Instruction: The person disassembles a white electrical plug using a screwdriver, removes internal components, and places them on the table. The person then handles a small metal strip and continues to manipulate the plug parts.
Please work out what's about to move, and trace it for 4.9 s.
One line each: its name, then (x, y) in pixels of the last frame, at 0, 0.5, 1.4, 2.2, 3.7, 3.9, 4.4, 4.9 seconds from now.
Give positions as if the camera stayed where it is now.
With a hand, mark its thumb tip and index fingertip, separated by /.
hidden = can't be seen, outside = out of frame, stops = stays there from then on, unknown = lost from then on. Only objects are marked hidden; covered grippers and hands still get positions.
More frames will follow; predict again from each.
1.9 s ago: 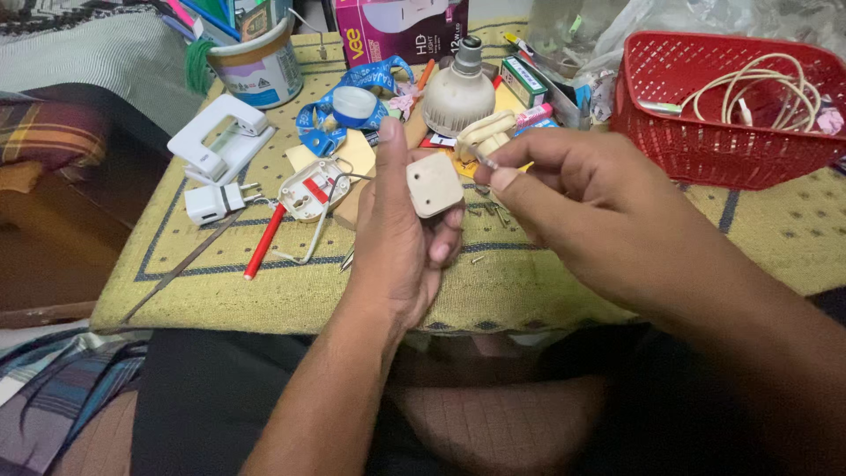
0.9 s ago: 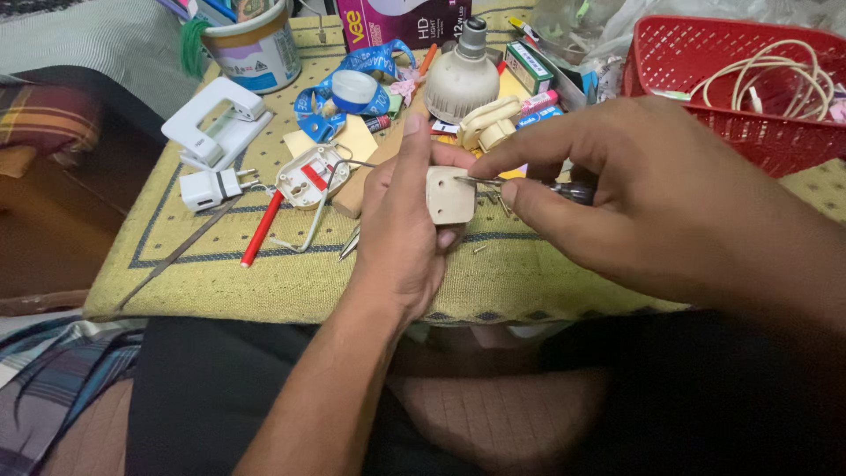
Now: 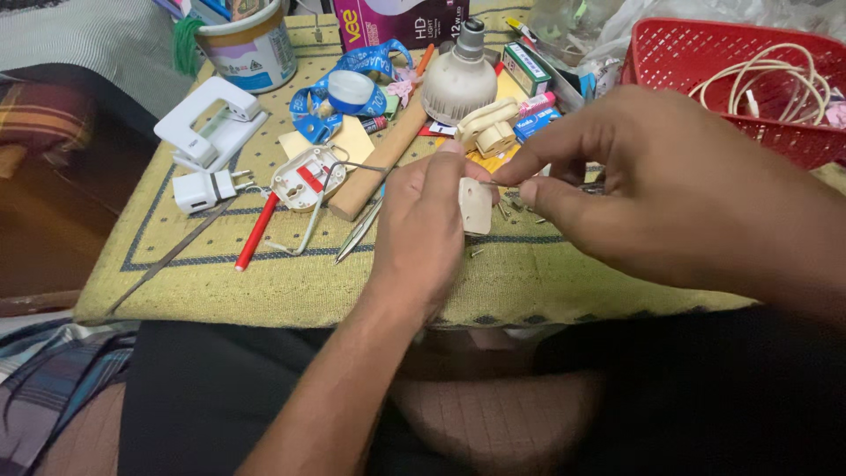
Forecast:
white hollow plug shell: (473, 208) (481, 210) (462, 210) (483, 206) (475, 179) (480, 177) (482, 182) (457, 160)
white plug insert with dividers: (476, 206) (485, 210) (465, 209) (488, 209) (486, 180) (493, 178) (493, 185) (528, 173)
clear-handled screwdriver: (568, 190) (576, 184) (557, 192) (549, 195) (545, 181) (552, 170) (549, 183) (591, 173)
left hand: (452, 146)/(488, 191) (462, 149)/(492, 193) (444, 146)/(484, 182) (460, 149)/(482, 199) (469, 138)/(491, 152) (471, 140)/(497, 150) (477, 147)/(501, 162) (425, 125)/(465, 121)
right hand: (533, 202)/(522, 190) (517, 201)/(490, 191) (509, 202)/(475, 172) (527, 202)/(489, 176) (487, 221)/(499, 161) (495, 208)/(501, 154) (500, 216)/(508, 159) (544, 193)/(535, 138)

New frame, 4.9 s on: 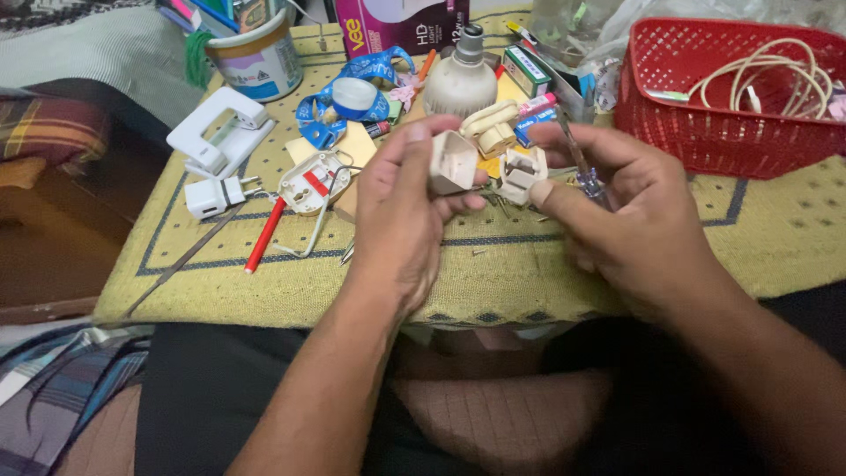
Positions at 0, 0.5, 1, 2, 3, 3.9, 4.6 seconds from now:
white hollow plug shell: (453, 163) (444, 166) (442, 157) hidden hidden (437, 224) (437, 224)
white plug insert with dividers: (522, 173) (531, 172) (641, 125) (490, 181) (460, 168) (418, 155) (435, 166)
clear-handled screwdriver: (584, 172) (590, 170) (685, 137) (563, 187) (605, 170) (596, 220) hidden
small brown plug component: hidden hidden hidden hidden (534, 169) (495, 238) (495, 238)
left hand: (420, 129)/(460, 124) (409, 128)/(452, 125) (432, 135)/(450, 128) (476, 182)/(483, 161) (437, 168)/(451, 159) (408, 169)/(398, 131) (445, 190)/(424, 141)
right hand: (537, 193)/(528, 139) (546, 197)/(542, 154) (648, 157)/(649, 125) (503, 227)/(507, 150) (551, 173)/(551, 172) (564, 233)/(567, 232) (484, 187)/(484, 172)

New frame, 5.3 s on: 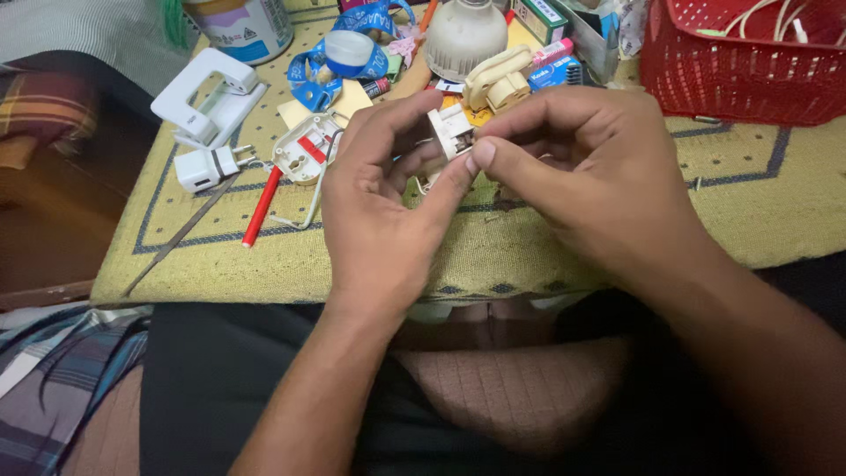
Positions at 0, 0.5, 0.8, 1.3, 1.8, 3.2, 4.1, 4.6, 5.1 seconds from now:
white plug insert with dividers: (452, 131) (479, 142) (481, 147) (486, 153) (474, 146) (485, 143) (488, 168) (484, 165) (437, 112)
left hand: (470, 162)/(440, 92) (488, 172)/(467, 107) (489, 180)/(472, 115) (496, 185)/(477, 127) (490, 170)/(457, 122) (499, 175)/(465, 118) (498, 194)/(483, 146) (495, 192)/(470, 141) (461, 130)/(433, 88)
right hand: (484, 154)/(477, 141) (504, 149)/(502, 149) (503, 162)/(497, 159) (513, 163)/(522, 144) (511, 159)/(509, 148) (517, 150)/(510, 159) (512, 172)/(519, 156) (512, 182)/(514, 170) (596, 206)/(601, 175)

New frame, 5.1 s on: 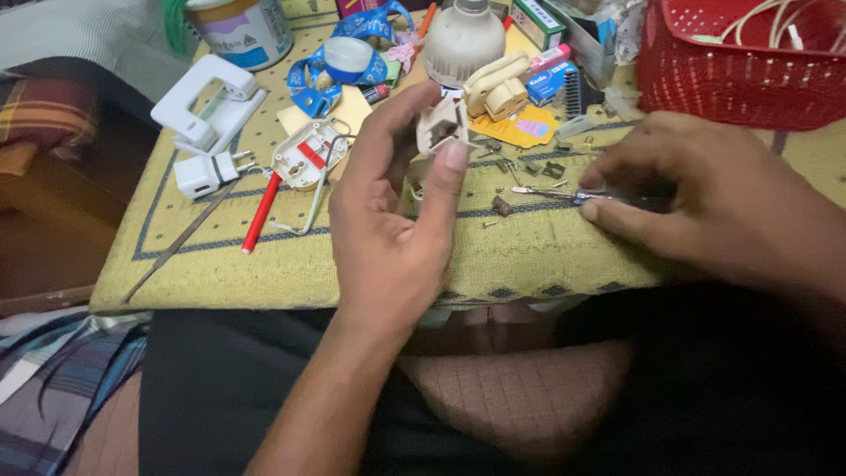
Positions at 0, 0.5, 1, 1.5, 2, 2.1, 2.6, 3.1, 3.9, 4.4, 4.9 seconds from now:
white plug insert with dividers: (442, 127) (446, 145) (435, 155) (427, 150) (434, 140) (443, 141) (475, 135) (468, 152) (393, 202) (349, 192) (390, 167)
clear-handled screwdriver: (588, 198) (573, 151) (552, 181) (547, 185) (550, 197) (552, 196) (607, 167) (674, 108) (598, 173) (616, 199) (577, 216)
left hand: (465, 145)/(438, 103) (482, 163)/(434, 108) (484, 163)/(432, 131) (467, 122)/(440, 102) (485, 89)/(447, 91) (495, 94)/(461, 99) (468, 66)/(476, 97) (501, 147)/(477, 136) (426, 201)/(417, 167) (351, 169)/(341, 140) (399, 152)/(393, 137)
right hand: (596, 217)/(600, 186) (583, 166)/(566, 148) (531, 191)/(514, 161) (522, 187)/(516, 156) (518, 186)/(511, 150) (517, 183)/(510, 153) (555, 161)/(546, 139) (671, 121)/(673, 111) (563, 182)/(565, 181) (570, 206)/(577, 209) (655, 142)/(653, 130)

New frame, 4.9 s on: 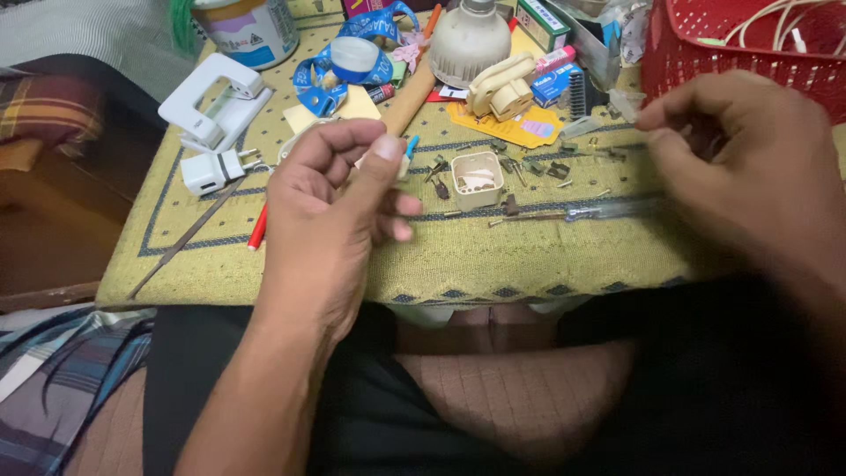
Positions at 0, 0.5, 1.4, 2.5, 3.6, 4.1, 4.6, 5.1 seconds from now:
white plug insert with dividers: (383, 161) (392, 166) (419, 157) (417, 146) (418, 159) (396, 188) (413, 189) (413, 194)
small metal strip: (598, 152) hidden hidden hidden (596, 150) (581, 138) (498, 158) (510, 159)
left hand: (392, 146)/(387, 131) (418, 183)/(399, 130) (459, 171)/(428, 120) (439, 142)/(437, 129) (421, 157)/(430, 118) (460, 149)/(441, 161) (474, 153)/(482, 161) (463, 141)/(485, 188)
right hand: (653, 134)/(651, 123) (567, 169)/(567, 156) (590, 134)/(586, 110) (596, 176)/(591, 150) (628, 159)/(633, 142) (578, 156)/(580, 138) (524, 179)/(515, 163) (540, 158)/(520, 184)

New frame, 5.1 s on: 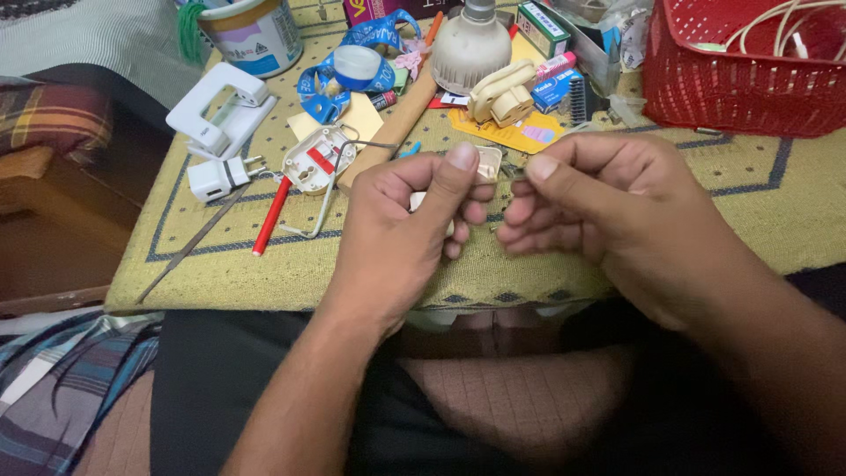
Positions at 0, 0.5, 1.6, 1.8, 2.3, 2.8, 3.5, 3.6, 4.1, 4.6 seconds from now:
white plug insert with dividers: (419, 202) (417, 206) (390, 158) (368, 171) (370, 154) (378, 149) (379, 150) (380, 150) (392, 158) (390, 159)
small metal strip: (514, 168) (502, 158) (689, 68) (673, 75) (600, 127) (541, 212) (570, 210) (569, 210) (564, 176) (585, 168)
left hand: (468, 151)/(490, 196) (461, 155)/(485, 179) (380, 142)/(392, 124) (346, 145)/(372, 135) (405, 153)/(382, 111) (410, 153)/(383, 116) (418, 147)/(404, 127) (419, 147)/(405, 132) (424, 160)/(409, 123) (423, 159)/(415, 126)
right hand: (543, 167)/(524, 193) (542, 168)/(526, 168) (742, 63)/(733, 88) (727, 70)/(720, 89) (646, 104)/(643, 105) (579, 197)/(569, 185) (583, 181)/(581, 176) (589, 183)/(589, 182) (594, 174)/(585, 152) (623, 132)/(618, 126)

